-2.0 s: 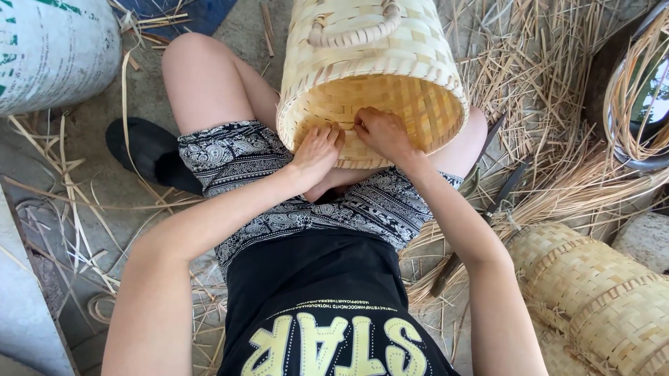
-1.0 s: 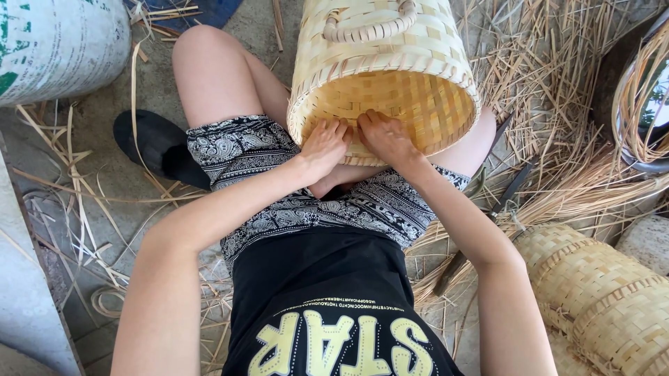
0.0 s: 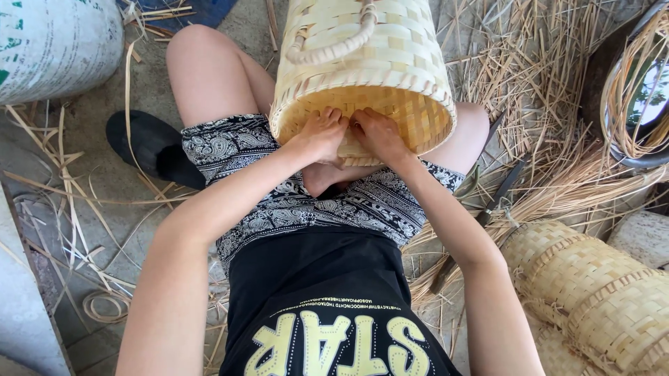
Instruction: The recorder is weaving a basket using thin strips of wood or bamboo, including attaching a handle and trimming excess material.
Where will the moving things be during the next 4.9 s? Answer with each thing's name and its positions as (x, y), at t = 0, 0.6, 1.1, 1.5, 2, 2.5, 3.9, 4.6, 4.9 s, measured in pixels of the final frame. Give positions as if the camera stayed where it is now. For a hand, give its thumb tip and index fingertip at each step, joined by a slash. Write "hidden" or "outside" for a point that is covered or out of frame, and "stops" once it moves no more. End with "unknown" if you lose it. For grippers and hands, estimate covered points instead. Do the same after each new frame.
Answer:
woven bamboo basket with handles: (362, 75) (370, 78) (388, 78) (389, 77) (391, 76) (394, 77) (400, 73) (396, 76) (380, 79)
left hand: (340, 170)/(338, 123) (343, 170)/(340, 123) (331, 157)/(346, 122) (331, 159)/(347, 123) (331, 157)/(344, 128) (332, 156)/(345, 127) (341, 151)/(349, 130) (333, 155)/(346, 128) (342, 153)/(343, 123)

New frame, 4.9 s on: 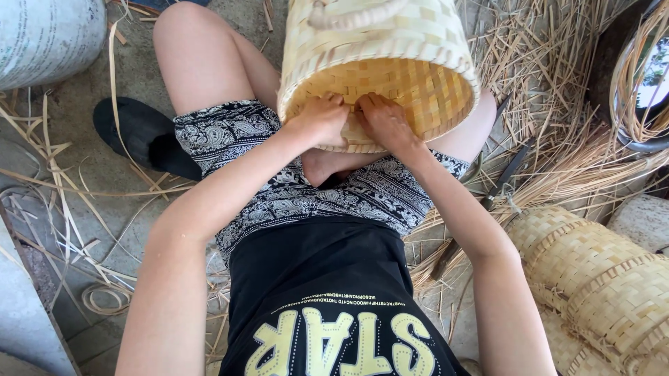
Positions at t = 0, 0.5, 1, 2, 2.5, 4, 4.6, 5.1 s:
woven bamboo basket with handles: (377, 65) (369, 68) (368, 69) (380, 58) (392, 58) (389, 57) (378, 55) (376, 56)
left hand: (339, 144)/(339, 112) (339, 110)/(339, 106) (340, 115)/(339, 105) (342, 137)/(335, 112) (330, 138)/(341, 113) (338, 135)/(345, 115) (337, 135)/(350, 112) (337, 138)/(361, 106)
right hand: (360, 111)/(363, 108) (359, 112)/(362, 107) (356, 112)/(356, 109) (360, 116)/(363, 110) (358, 114)/(362, 112) (362, 110)/(367, 111) (355, 80)/(364, 77) (351, 76)/(356, 78)

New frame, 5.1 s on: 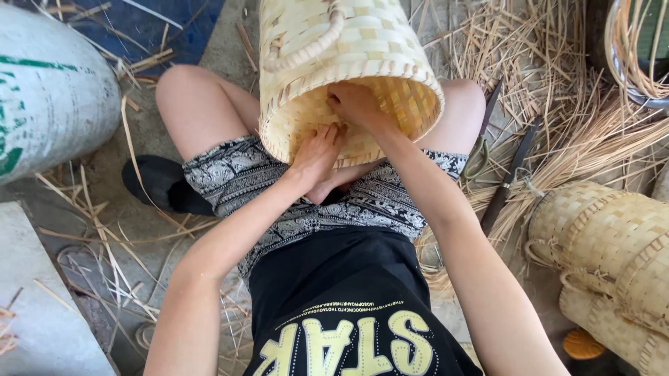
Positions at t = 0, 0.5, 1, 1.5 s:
woven bamboo basket with handles: (347, 75) outside (408, 85) (547, 70)
left hand: (328, 157)/(343, 123) (322, 91)/(322, 87) outside (432, 38)/outside
right hand: (329, 98)/(335, 99) (435, 80)/(433, 67) (543, 77)/(520, 68) (638, 131)/(617, 110)

